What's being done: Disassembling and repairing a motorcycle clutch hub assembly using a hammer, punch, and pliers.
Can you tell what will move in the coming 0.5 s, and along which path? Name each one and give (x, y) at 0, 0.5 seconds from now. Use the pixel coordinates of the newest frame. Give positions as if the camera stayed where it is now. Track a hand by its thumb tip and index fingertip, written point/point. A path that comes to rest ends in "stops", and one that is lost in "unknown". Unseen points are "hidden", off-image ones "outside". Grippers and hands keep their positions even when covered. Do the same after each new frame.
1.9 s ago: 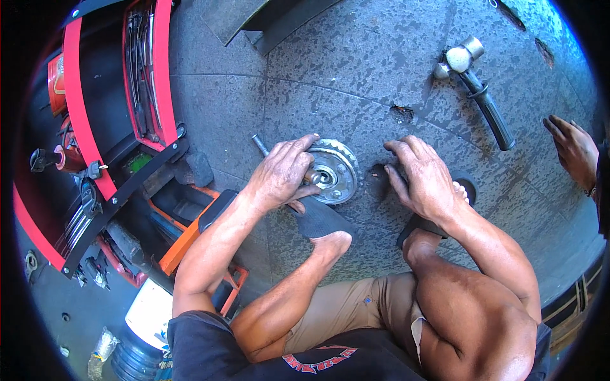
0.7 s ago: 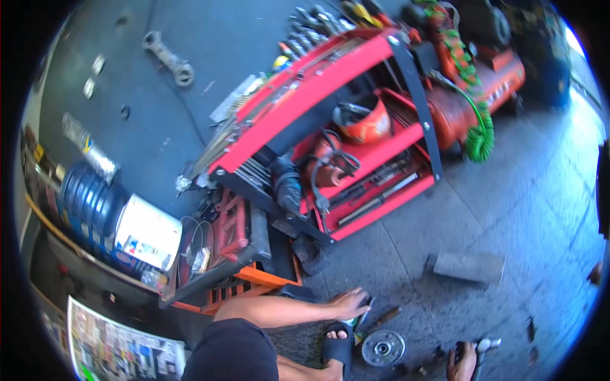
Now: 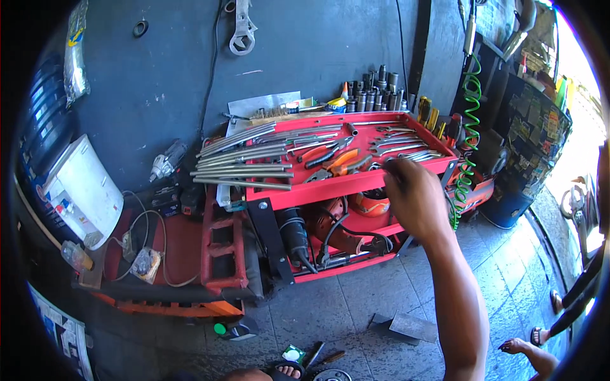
left hand: outside (283, 355)/(274, 356)
right hand: (391, 180)/(392, 171) outside

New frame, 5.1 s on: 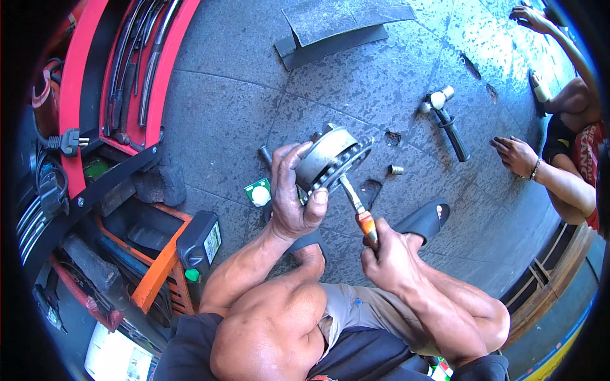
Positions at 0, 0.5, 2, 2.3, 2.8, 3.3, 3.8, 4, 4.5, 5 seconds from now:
round metal sprocket hub: (332, 164) (324, 156) (327, 152) (328, 153) (335, 152) (328, 151) (328, 152) stops
orange-handled pliers: (364, 219) (362, 216) (356, 199) (356, 200) (362, 194) (360, 195) (352, 208) (349, 205) (352, 201) (353, 201)
left hand: (330, 191)/(304, 143) (322, 192)/(298, 138) (334, 162)/(311, 133) (334, 164)/(315, 138) (340, 164)/(327, 136) (331, 155)/(320, 130) (331, 160)/(321, 133) (331, 166)/(318, 137) (316, 168)/(305, 137) (322, 173)/(307, 139)
right hand: (370, 249)/(371, 231) (372, 253)/(356, 234) (378, 223)/(349, 208) (371, 223)/(349, 206) (378, 215)/(378, 200) (366, 222)/(357, 207) (368, 233)/(353, 227) (371, 231)/(345, 218) (372, 228)/(344, 211) (368, 228)/(349, 211)

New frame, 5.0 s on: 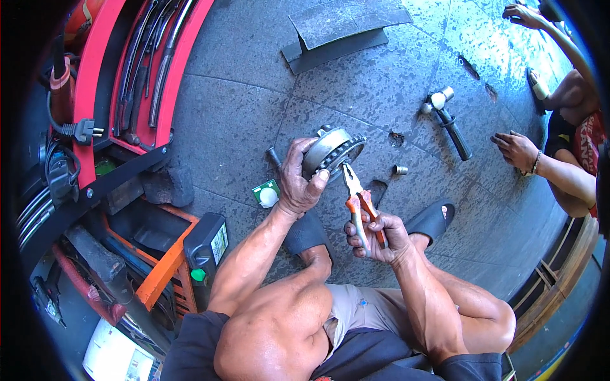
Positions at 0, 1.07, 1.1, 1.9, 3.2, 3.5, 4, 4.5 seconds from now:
round metal sprocket hub: (334, 155) (338, 150) (337, 151) (341, 147) (346, 144) (350, 143) stops
orange-handled pliers: (359, 200) (363, 196) (363, 196) (374, 196) (382, 183) (383, 169) (382, 164) (380, 181)
left hand: (330, 171)/(315, 140) (338, 161)/(323, 133) (338, 163)/(324, 133) (339, 149)/(327, 128) (353, 133)/(343, 119) (361, 126)/(348, 116) (366, 137)/(354, 120) (358, 142)/(348, 124)
right hand: (375, 225)/(356, 210) (375, 221)/(363, 211) (374, 221)/(362, 210) (379, 227)/(373, 214) (395, 207)/(393, 188) (401, 185)/(402, 170) (399, 175)/(401, 165) (388, 200)/(383, 194)

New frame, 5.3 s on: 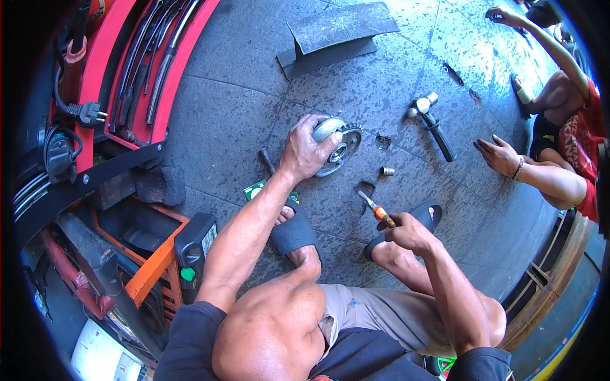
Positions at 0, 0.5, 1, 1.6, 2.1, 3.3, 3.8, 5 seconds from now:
round metal sprocket hub: (335, 146) (337, 148) (338, 147) (336, 144) (332, 144) (330, 139) (287, 133) (326, 138)
orange-handled pliers: (379, 212) (361, 192) (358, 192) (358, 187) (363, 190) (370, 200) (355, 209) (355, 209)
rusty flat chisel: hidden hidden hidden hidden hidden hidden (329, 137) (360, 139)
left hand: (341, 135)/(329, 122) (339, 152)/(328, 129) (342, 159)/(332, 132) (342, 136)/(331, 121) (332, 122)/(327, 119) (323, 124)/(309, 119) (278, 127)/(260, 120) (312, 116)/(306, 111)
right hand: (389, 237)/(382, 230) (376, 217)/(356, 204) (363, 210)/(353, 205) (365, 217)/(353, 206) (372, 219)/(365, 211) (383, 219)/(380, 206) (331, 142)/(342, 127) (356, 133)/(367, 134)

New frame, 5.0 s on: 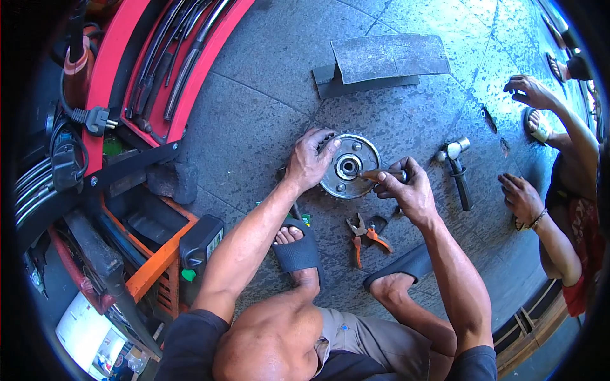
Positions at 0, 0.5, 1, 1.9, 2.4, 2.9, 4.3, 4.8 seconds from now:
rusty flat chisel: (383, 176) (370, 176) (364, 176) (361, 218) (378, 221) hidden (392, 230) (392, 230)
left hand: (339, 141)/(333, 133) (349, 139)/(344, 131) (348, 138)/(343, 130) (350, 139)/(345, 131) (255, 139)/(261, 153) (261, 150)/(259, 153) (256, 135)/(253, 137) (194, 55)/(193, 55)
right hand: (381, 171)/(391, 172) (366, 182)/(378, 171) (367, 185)/(374, 174) (368, 226)/(369, 210) (372, 221)/(375, 217) (332, 214)/(341, 211) (262, 212)/(263, 196) (427, 236)/(430, 231)

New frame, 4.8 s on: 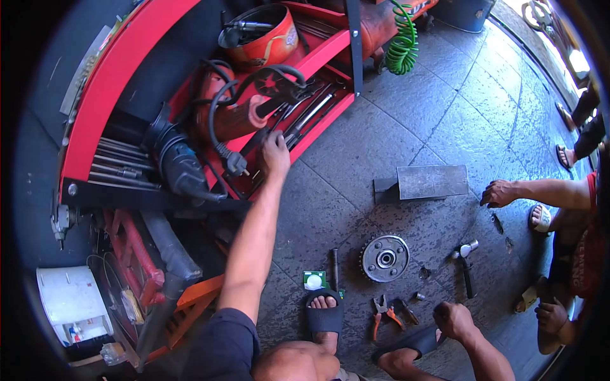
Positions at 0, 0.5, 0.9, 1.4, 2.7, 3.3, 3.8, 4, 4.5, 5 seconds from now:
long L-shaped steel wrench: hidden hidden (311, 127) (432, 253) (399, 282) (396, 282) (396, 281) (398, 281) (408, 275) (406, 275)
left hand: (286, 135)/(283, 134) (290, 123)/(283, 121) (308, 167)/(302, 165) (374, 280)/(368, 249) (365, 283)/(367, 234) stops
right hand: (435, 317)/(438, 314) (452, 326)/(454, 324) (418, 311)/(422, 303) (434, 287)/(423, 287) (407, 310)/(400, 313) (405, 309)/(399, 313) (406, 308)/(400, 310) (407, 308)/(402, 310) (414, 304)/(410, 308) (420, 300)/(417, 306)

